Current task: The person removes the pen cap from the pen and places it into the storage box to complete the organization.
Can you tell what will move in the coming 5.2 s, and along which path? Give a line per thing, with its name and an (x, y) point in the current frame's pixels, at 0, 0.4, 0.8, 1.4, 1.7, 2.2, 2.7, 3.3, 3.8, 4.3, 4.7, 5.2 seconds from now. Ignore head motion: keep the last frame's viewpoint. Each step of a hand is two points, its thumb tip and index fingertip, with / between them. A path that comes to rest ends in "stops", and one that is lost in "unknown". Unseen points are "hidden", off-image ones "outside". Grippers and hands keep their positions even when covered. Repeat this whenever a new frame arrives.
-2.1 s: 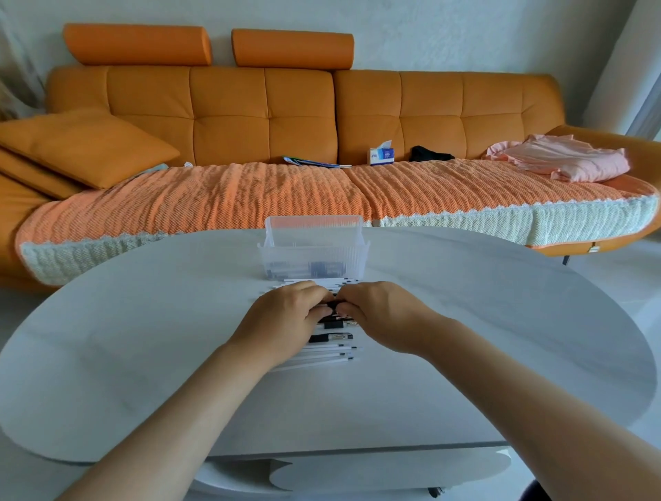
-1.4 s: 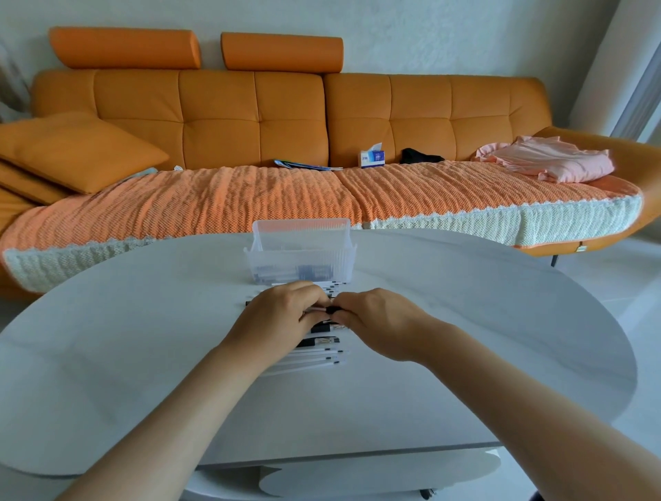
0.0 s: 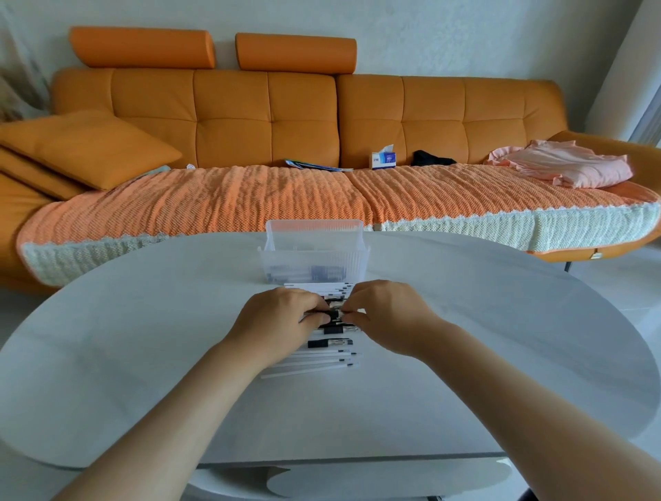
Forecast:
pen with black grip: (321, 313) (320, 309) (326, 309) (306, 304) (299, 310) (270, 299) (290, 301) (306, 330) (309, 326) (297, 308) (293, 310) (281, 281)
small silver pen tip cone: (342, 313) (338, 309) (340, 310) (349, 305) (336, 302) (351, 307) (349, 310) (384, 308) (374, 313) stops
white pen refill: hidden hidden hidden (332, 306) (324, 307) (325, 307) (324, 310) (331, 340) (311, 339) stops
left hand: (326, 312)/(330, 309) (325, 305)/(328, 304) (322, 303)/(313, 322) (312, 304)/(312, 304) (304, 309)/(305, 308) (272, 302)/(274, 298) (304, 305)/(306, 301) (319, 340)/(321, 333) (314, 344)/(317, 333) (303, 316)/(306, 309) (295, 312)/(301, 308) (279, 280)/(288, 266)
right hand: (343, 310)/(345, 316) (339, 312)/(341, 304) (339, 309)/(337, 307) (352, 300)/(346, 302) (336, 300)/(335, 303) (349, 304)/(350, 309) (350, 308)/(351, 313) (384, 306)/(382, 306) (371, 285)/(358, 283) (349, 286)/(330, 282) (354, 283)/(346, 289) (342, 275)/(338, 278)

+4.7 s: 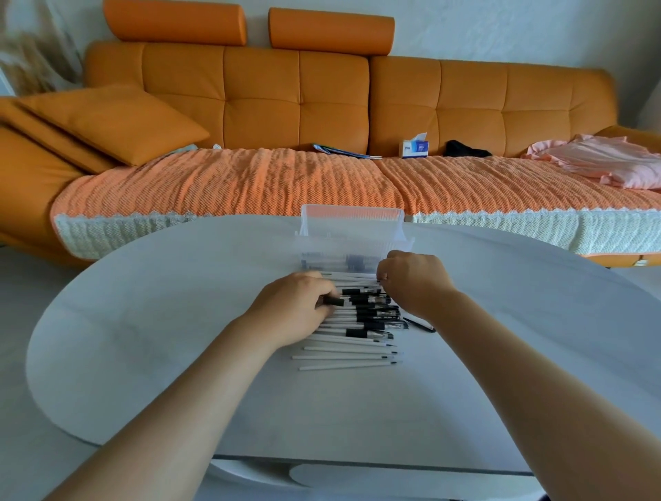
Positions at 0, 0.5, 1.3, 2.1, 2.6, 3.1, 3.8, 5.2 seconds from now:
pen with black grip: (332, 301) (322, 268) (327, 269) (337, 275) (336, 289) (352, 293) (381, 290) (369, 294)
small silver pen tip cone: (419, 310) (419, 310) (419, 310) (419, 310) hidden hidden (399, 293) (406, 297)
white pen refill: (352, 276) (360, 271) (376, 274) (374, 278) (373, 291) (379, 295) hidden hidden
left hand: (334, 303)/(340, 298) (320, 267)/(329, 254) (332, 266)/(335, 265) (328, 271)/(339, 281) (346, 289)/(360, 286) (362, 292)/(371, 288) (399, 290)/(394, 291) (382, 293)/(384, 286)
right hand: (394, 275)/(385, 281) (386, 267)/(382, 269) (412, 276)/(401, 276) (401, 279)/(391, 279) (384, 299)/(374, 277) (391, 296)/(384, 293) (401, 289)/(403, 296) (408, 294)/(408, 294)

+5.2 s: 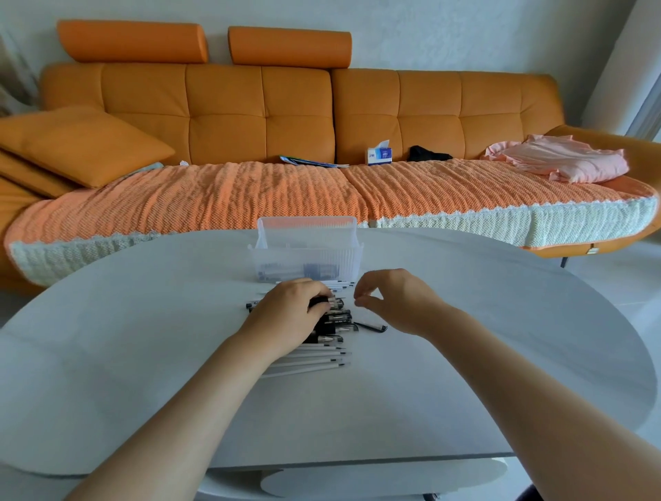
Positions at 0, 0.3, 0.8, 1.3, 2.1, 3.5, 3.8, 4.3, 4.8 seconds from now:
pen with black grip: (318, 301) (315, 297) (316, 302) (318, 302) (329, 304) (333, 298) (323, 297) (328, 306) (330, 304)
clear pen cap with black clip: (371, 326) (371, 326) (371, 326) (371, 326) (371, 326) (371, 326) (365, 324) (380, 301) (362, 301)
small silver pen tip cone: (356, 301) (344, 299) (332, 301) (334, 302) (343, 306) (351, 298) (343, 295) (348, 307) (348, 304)
right hand: (357, 297)/(357, 298) (344, 299)/(341, 288) (332, 303)/(331, 298) (336, 303)/(334, 301) (343, 301)/(347, 310) (353, 294)/(350, 297) (359, 316)/(358, 307) (372, 298)/(368, 298) (359, 298)/(355, 304)

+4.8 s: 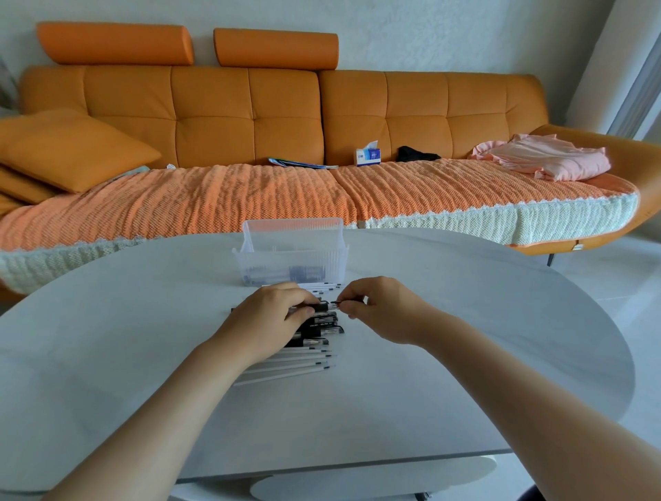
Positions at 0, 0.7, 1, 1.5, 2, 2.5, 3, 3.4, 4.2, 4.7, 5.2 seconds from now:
pen with black grip: (315, 307) (306, 308) (294, 296) (291, 231) (292, 242) (292, 251) stops
clear pen cap with black clip: (346, 303) (324, 306) (320, 292) (313, 230) hidden hidden hidden hidden hidden hidden hidden
pen with black grip: (295, 343) (295, 343) (295, 343) (295, 343) (295, 343) (295, 343) (296, 344) (297, 344) (318, 342) (318, 336) (319, 328)
left hand: (312, 307)/(319, 302) (305, 310)/(312, 305) (285, 297)/(290, 287) (252, 263)/(249, 232) (265, 280)/(264, 246) (290, 292)/(295, 268) (314, 330)/(316, 326) (318, 348)/(309, 344) (315, 352)/(313, 346) (312, 331)/(308, 329) (311, 323)/(307, 325)
right hand: (343, 299)/(339, 306) (323, 302)/(331, 321) (313, 289)/(304, 287) (313, 228)/(300, 224) (306, 236)/(287, 248) (337, 254)/(322, 258) (382, 294)/(375, 302) (366, 300)/(366, 302) (335, 347)/(332, 347) (323, 335)/(321, 336) (324, 321)/(332, 337)

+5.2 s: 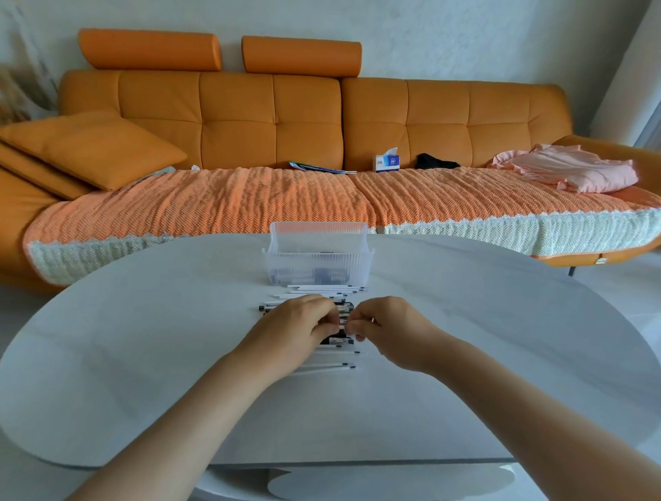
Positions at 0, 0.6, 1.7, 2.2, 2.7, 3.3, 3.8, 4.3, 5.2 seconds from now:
pen with black grip: (342, 330) (333, 343) (333, 303) (335, 316) (335, 310) (325, 302) (334, 313) (333, 313) (326, 313)
clear pen cap with black clip: hidden hidden (354, 303) (350, 315) (347, 309) (381, 307) (377, 321) hidden hidden
small silver pen tip cone: hidden hidden hidden hidden hidden (350, 301) (359, 313) (353, 313) (342, 313)
left hand: (339, 323)/(335, 325) (330, 353)/(331, 349) (329, 314)/(328, 306) (340, 318)/(345, 314) (340, 313)/(340, 311) (326, 302)/(324, 300) (337, 312)/(339, 307) (333, 312)/(336, 308) (329, 308)/(328, 311)
right hand: (351, 322)/(359, 338) (343, 337)/(344, 339) (348, 306)/(339, 293) (348, 315)/(346, 316) (346, 308)/(350, 320) (381, 304)/(369, 305) (374, 318)/(371, 313) (355, 309)/(351, 312) (340, 313)/(344, 317)

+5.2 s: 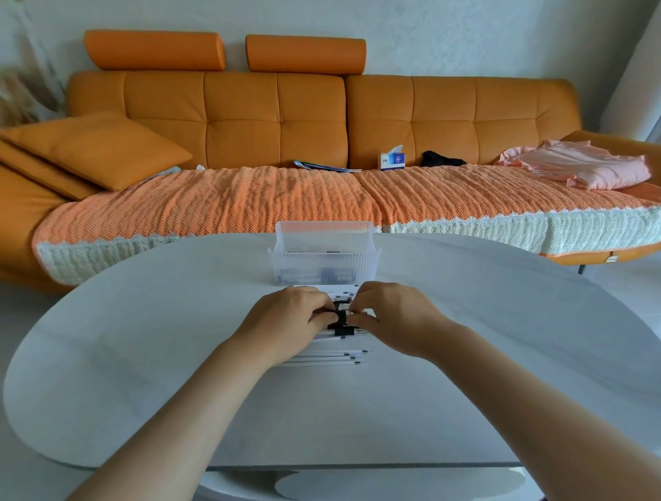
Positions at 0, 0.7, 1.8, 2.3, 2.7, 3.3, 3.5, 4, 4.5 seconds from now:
pen with black grip: (333, 313) (327, 314) (295, 319) (256, 294) (309, 313) (322, 329) (320, 317) (307, 307) (303, 309)
small silver pen tip cone: (349, 313) (344, 315) (335, 317) (352, 312) (351, 316) (384, 309) (381, 310) hidden hidden
white pen refill: hidden hidden (324, 318) (321, 308) (336, 318) (335, 344) stops
left hand: (337, 309)/(335, 311) (337, 314)/(329, 310) (316, 322)/(303, 319) (265, 293)/(263, 293) (320, 314)/(308, 316) (334, 334)/(326, 332) (328, 314)/(326, 314) (312, 306)/(316, 299) (307, 306)/(315, 299)
right hand: (347, 313)/(352, 317) (343, 311)/(347, 320) (340, 319)/(338, 329) (353, 315)/(352, 324) (350, 317)/(350, 318) (384, 304)/(381, 305) (381, 307)/(376, 306) (353, 285)/(341, 278) (350, 282)/(348, 285)

